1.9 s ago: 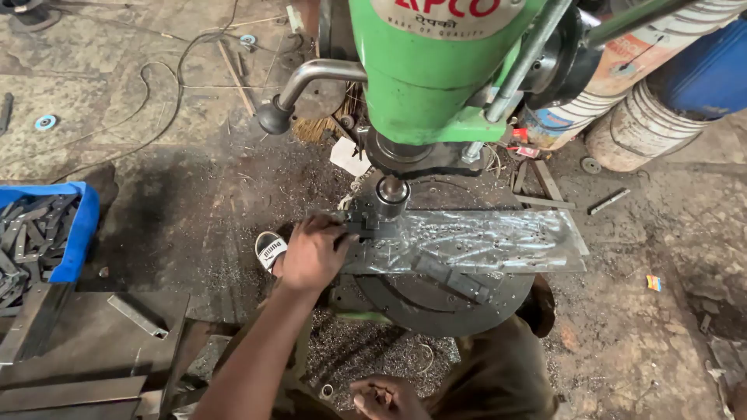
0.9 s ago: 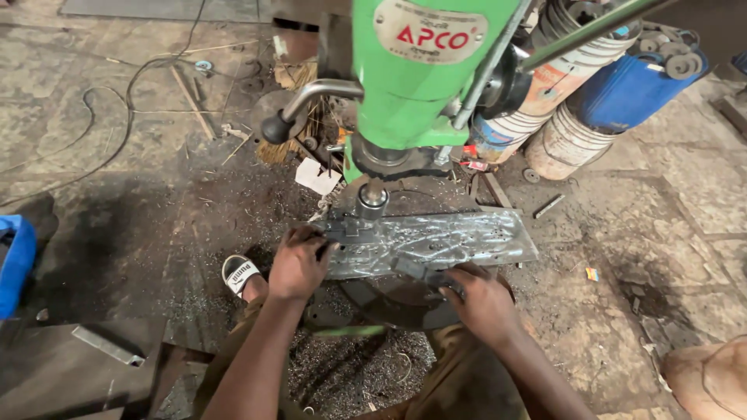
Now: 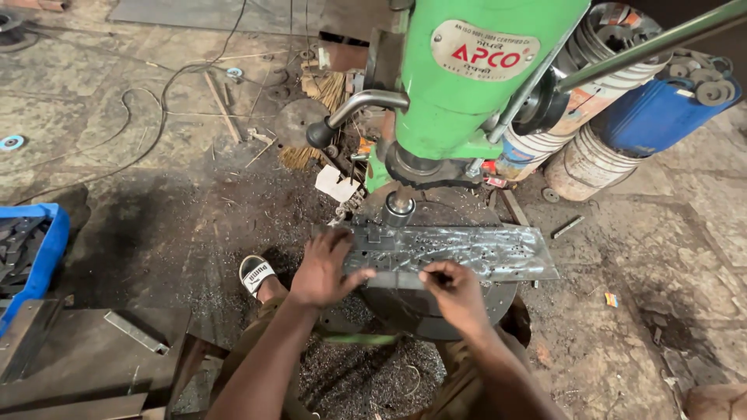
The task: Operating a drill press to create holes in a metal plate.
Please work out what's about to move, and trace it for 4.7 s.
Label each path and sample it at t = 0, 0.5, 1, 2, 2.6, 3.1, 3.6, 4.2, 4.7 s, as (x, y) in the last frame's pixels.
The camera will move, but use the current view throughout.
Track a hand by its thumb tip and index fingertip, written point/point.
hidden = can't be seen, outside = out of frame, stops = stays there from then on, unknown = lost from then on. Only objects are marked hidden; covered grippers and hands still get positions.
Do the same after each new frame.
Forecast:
small dark flat metal bar: (397, 280) (380, 267) (367, 254) stops
left hand: (370, 267)/(354, 237) (343, 281)/(349, 253) (353, 269)/(337, 237) (349, 257)/(340, 246) (351, 259)/(340, 245) (347, 257)/(339, 243) (345, 256)/(334, 242) (344, 256)/(334, 242) (346, 256)/(340, 242)
right hand: (422, 278)/(424, 275) (411, 266)/(415, 262) (398, 265)/(406, 250) (397, 262)/(401, 250) stops

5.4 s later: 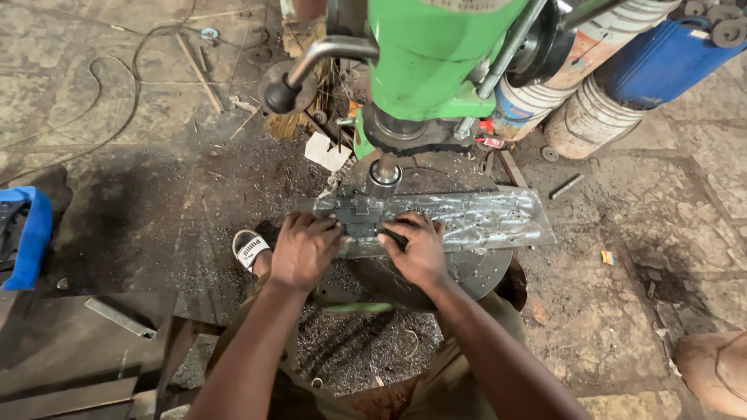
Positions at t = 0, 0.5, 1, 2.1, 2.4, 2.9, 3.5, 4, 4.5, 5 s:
drill press feed lever: (589, 12) (621, 32) (686, 75) (493, 108) (493, 100) (490, 99) (492, 101) (493, 101) (490, 104) (493, 107)

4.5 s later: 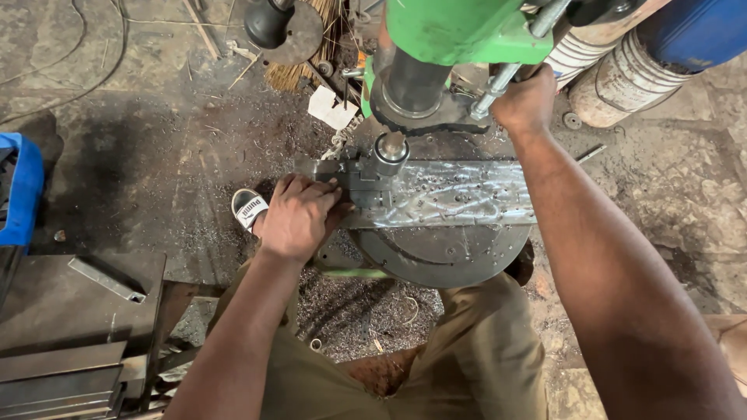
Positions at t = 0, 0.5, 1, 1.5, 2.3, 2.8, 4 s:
right hand: (496, 68)/(501, 68) (498, 67)/(507, 65) (507, 48)/(508, 56) (529, 36)/(520, 45) (541, 30)/(527, 39) (534, 37)/(524, 43) (491, 51)/(496, 52)

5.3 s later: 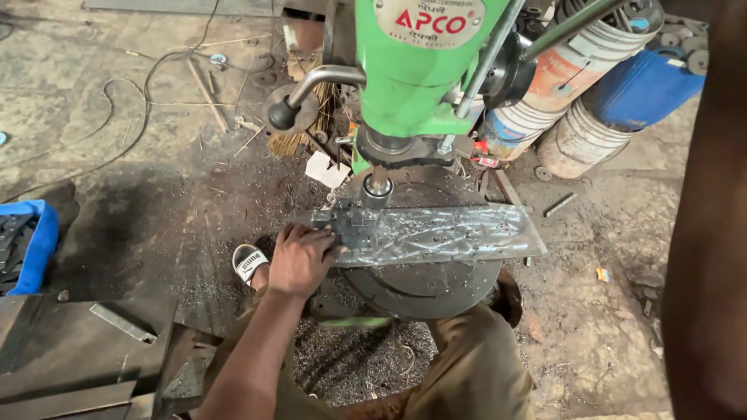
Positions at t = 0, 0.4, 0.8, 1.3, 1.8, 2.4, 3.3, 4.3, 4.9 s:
small dark flat metal bar: (343, 238) (343, 242) (343, 243) (344, 244) (350, 244) (350, 246) (351, 248) stops
left hand: (340, 251)/(331, 237) (339, 252)/(330, 240) (321, 255)/(306, 236) (322, 255)/(312, 236) (319, 259)/(317, 243) (315, 258)/(319, 240) (317, 261)/(319, 244) (348, 265)/(335, 237) (330, 264)/(320, 246)

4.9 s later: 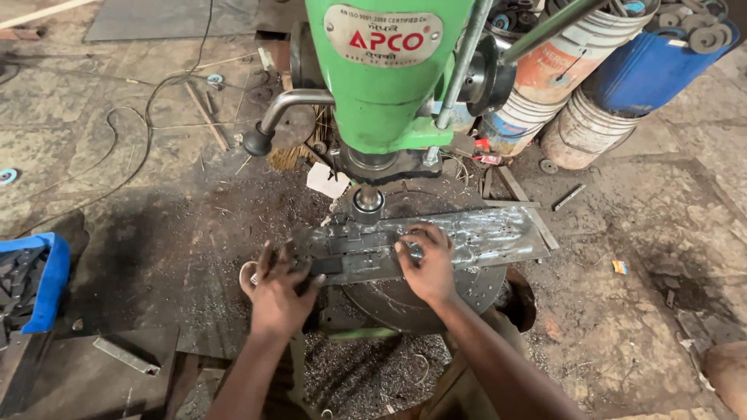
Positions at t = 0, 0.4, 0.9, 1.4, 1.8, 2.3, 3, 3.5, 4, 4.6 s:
small dark flat metal bar: (348, 264) (359, 252) stops
left hand: (320, 280)/(310, 262) (332, 271)/(322, 251) (336, 272)/(333, 258) (335, 268)/(328, 252) (336, 268)/(331, 252) (337, 267)/(337, 252) (340, 269)/(339, 254) (341, 268)/(339, 256) (342, 264)/(323, 241) (341, 263)/(328, 242)

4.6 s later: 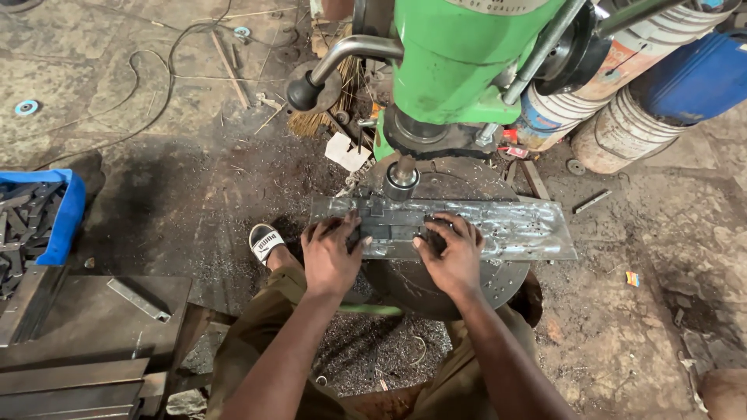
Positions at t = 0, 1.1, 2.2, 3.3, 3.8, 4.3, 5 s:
right hand: (416, 244)/(427, 227) (414, 242)/(432, 227) (423, 242)/(426, 223) (424, 243)/(426, 223) (422, 238)/(427, 221) (434, 235)/(430, 223) (426, 233)/(425, 223)

